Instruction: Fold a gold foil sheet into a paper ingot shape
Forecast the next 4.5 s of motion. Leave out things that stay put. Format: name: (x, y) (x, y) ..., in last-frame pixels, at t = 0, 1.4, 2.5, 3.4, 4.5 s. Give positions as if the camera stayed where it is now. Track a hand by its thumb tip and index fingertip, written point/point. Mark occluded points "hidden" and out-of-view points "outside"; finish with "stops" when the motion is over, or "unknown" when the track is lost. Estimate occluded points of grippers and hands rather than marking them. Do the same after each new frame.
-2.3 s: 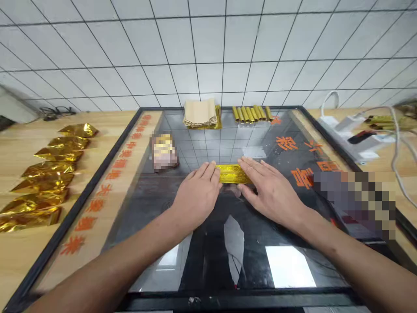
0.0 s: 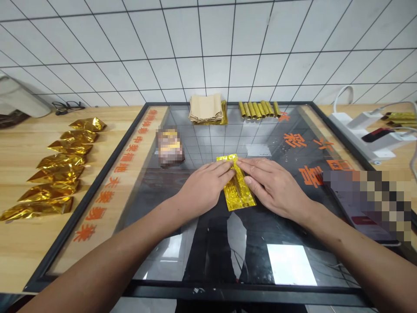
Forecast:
left hand: (224, 181)/(235, 172) (229, 187)/(241, 179) (231, 189)/(238, 181) (224, 184)/(227, 172) (214, 181)/(225, 174)
right hand: (247, 179)/(234, 166) (245, 179)/(235, 165) (244, 175)/(235, 165) (240, 175)/(234, 165) (239, 176)/(234, 165)

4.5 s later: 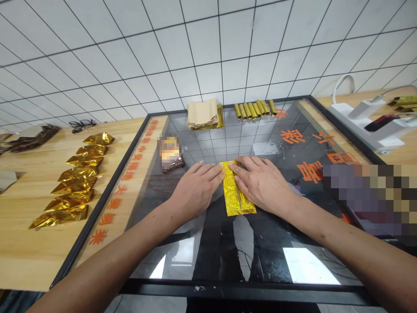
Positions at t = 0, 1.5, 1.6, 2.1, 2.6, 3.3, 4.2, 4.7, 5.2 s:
left hand: (213, 183)/(224, 175) (211, 183)/(222, 177) (211, 183)/(222, 177) (208, 189)/(222, 179) (225, 195)/(236, 187) stops
right hand: (237, 176)/(231, 166) (238, 176)/(231, 166) (237, 176)/(231, 166) (238, 176)/(231, 166) (237, 176)/(232, 166) (245, 168)/(232, 163) (243, 168)/(233, 162) (241, 170)/(231, 162) (238, 170)/(232, 164)

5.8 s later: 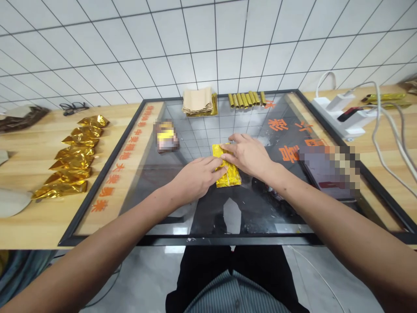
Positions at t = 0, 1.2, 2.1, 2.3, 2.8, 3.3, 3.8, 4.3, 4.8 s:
left hand: (212, 175)/(224, 170) (218, 174)/(227, 172) (218, 173)/(229, 169) (219, 173)/(230, 170) (219, 173)/(230, 171) (222, 176)/(232, 169) (222, 178)/(234, 171) (223, 178)/(232, 170) (223, 178)/(231, 169)
right hand: (223, 155)/(222, 149) (228, 149)/(221, 148) (235, 158)/(227, 149) (237, 169)/(231, 155) (235, 178)/(231, 160) (235, 180)/(231, 160) (233, 179)/(229, 159) (234, 176)/(231, 156) (234, 155)/(230, 145)

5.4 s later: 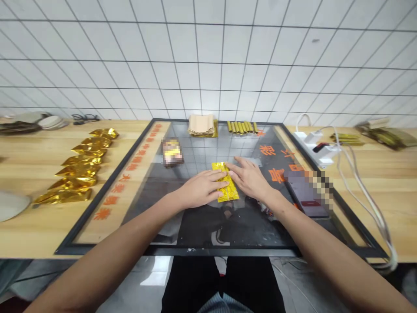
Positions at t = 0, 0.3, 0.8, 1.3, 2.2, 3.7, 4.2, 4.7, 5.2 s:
folded gold foil sheet: (225, 181) (224, 182) (225, 182) (225, 182) (224, 173) (221, 171) stops
left hand: (221, 192)/(229, 185) (222, 194)/(230, 186) (223, 194)/(230, 187) (224, 195)/(230, 186) (225, 186)/(222, 178) (223, 187)/(227, 172) (224, 187)/(228, 171) (223, 185)/(229, 171) (222, 188)/(225, 171)
right hand: (230, 172)/(226, 164) (227, 174)/(222, 166) (224, 171)/(221, 165) (238, 170)/(227, 168) (240, 167)/(232, 166) (217, 186)/(217, 166) (211, 184)/(211, 163) (213, 181)/(215, 165) (217, 182)/(219, 167)

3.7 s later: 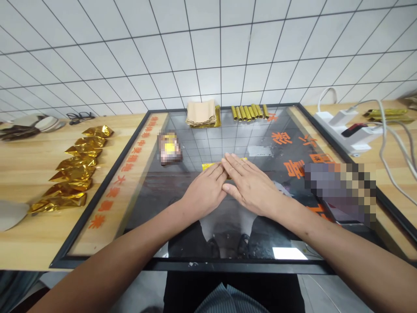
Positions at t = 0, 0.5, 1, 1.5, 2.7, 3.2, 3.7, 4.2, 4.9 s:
folded gold foil sheet: (225, 167) (225, 168) (226, 168) (225, 168) (222, 171) (226, 171) (226, 170) (232, 172) (228, 170)
left hand: (229, 185)/(233, 168) (230, 185)/(235, 167) (230, 184)/(235, 166) (227, 186)/(231, 167) (225, 197)/(214, 164) (230, 198)/(223, 171) (218, 187)/(220, 172) (208, 170)/(222, 168) (220, 182)/(232, 175)
right hand: (222, 186)/(221, 161) (214, 184)/(214, 158) (216, 180)/(219, 160) (222, 181)/(224, 162) (221, 184)/(224, 162) (226, 181)/(228, 162) (237, 170)/(237, 157) (248, 164)/(243, 159) (245, 173)/(236, 162)

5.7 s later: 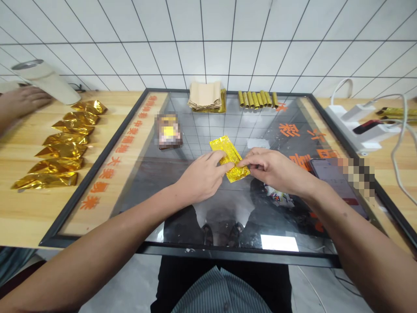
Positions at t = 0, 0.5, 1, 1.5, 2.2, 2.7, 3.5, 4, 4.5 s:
left hand: (222, 171)/(232, 167) (221, 173)/(233, 166) (228, 178)/(232, 166) (225, 173)/(228, 169) (216, 171)/(225, 171) (219, 172)/(231, 173) stops
right hand: (252, 168)/(236, 170) (248, 167)/(236, 167) (246, 166)/(237, 166) (246, 170)/(237, 168) (252, 169)/(236, 171) (252, 164)/(232, 161) (253, 164)/(234, 162) (256, 169)/(237, 173) (259, 173)/(245, 182)

